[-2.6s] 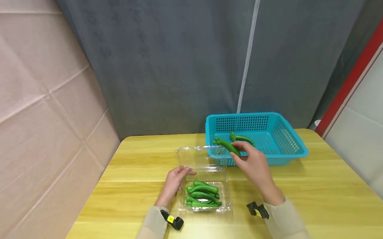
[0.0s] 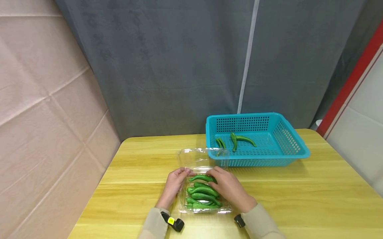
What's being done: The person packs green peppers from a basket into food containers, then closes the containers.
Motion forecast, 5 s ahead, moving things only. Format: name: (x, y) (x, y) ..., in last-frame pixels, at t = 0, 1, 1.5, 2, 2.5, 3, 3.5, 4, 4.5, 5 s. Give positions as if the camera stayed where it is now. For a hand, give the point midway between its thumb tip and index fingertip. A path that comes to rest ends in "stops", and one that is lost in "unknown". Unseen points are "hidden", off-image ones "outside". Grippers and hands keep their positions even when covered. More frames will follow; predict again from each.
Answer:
right hand: (207, 182) (206, 185) (206, 183) (208, 179) (214, 167) (233, 155) (241, 153) (236, 157) (230, 154) (223, 150)

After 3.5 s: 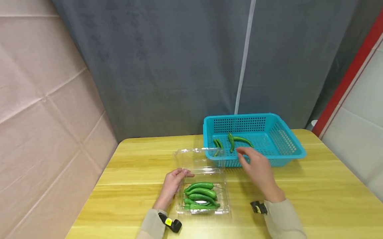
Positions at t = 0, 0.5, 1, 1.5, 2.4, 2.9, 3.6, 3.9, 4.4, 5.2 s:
right hand: (238, 153) (234, 157) (227, 154) (221, 150) (214, 151) (214, 152) (216, 155) (219, 155) (221, 156) (222, 152)

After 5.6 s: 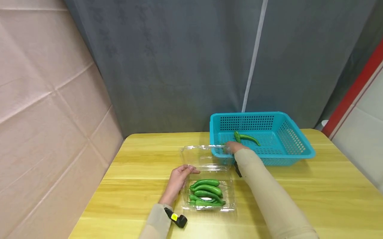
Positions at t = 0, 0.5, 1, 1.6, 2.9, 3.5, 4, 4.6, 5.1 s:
pair of green peppers: (225, 147) (226, 145) (225, 139) (226, 131) (248, 129) (251, 142) (241, 154) (224, 167) (214, 178)
right hand: (226, 151) (227, 153) (226, 147) (228, 140) (248, 137) (252, 150) (241, 160) (225, 174) (216, 188)

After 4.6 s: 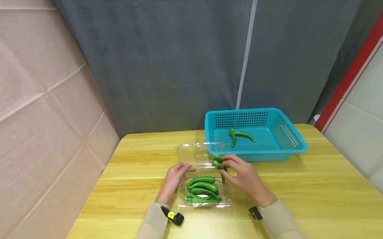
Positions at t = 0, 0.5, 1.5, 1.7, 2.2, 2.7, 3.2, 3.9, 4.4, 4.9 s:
pair of green peppers: (220, 164) (210, 175) (206, 194) (207, 194) (206, 195) (205, 195) (205, 192) (205, 192) (209, 192) (209, 192)
right hand: (221, 171) (212, 185) (210, 199) (210, 199) (209, 198) (207, 196) (208, 194) (207, 192) (214, 181) (224, 168)

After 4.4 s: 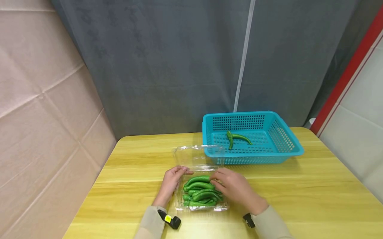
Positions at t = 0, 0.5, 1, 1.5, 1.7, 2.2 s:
right hand: (211, 183) (222, 171) (226, 146) (222, 123) (221, 115) (223, 110)

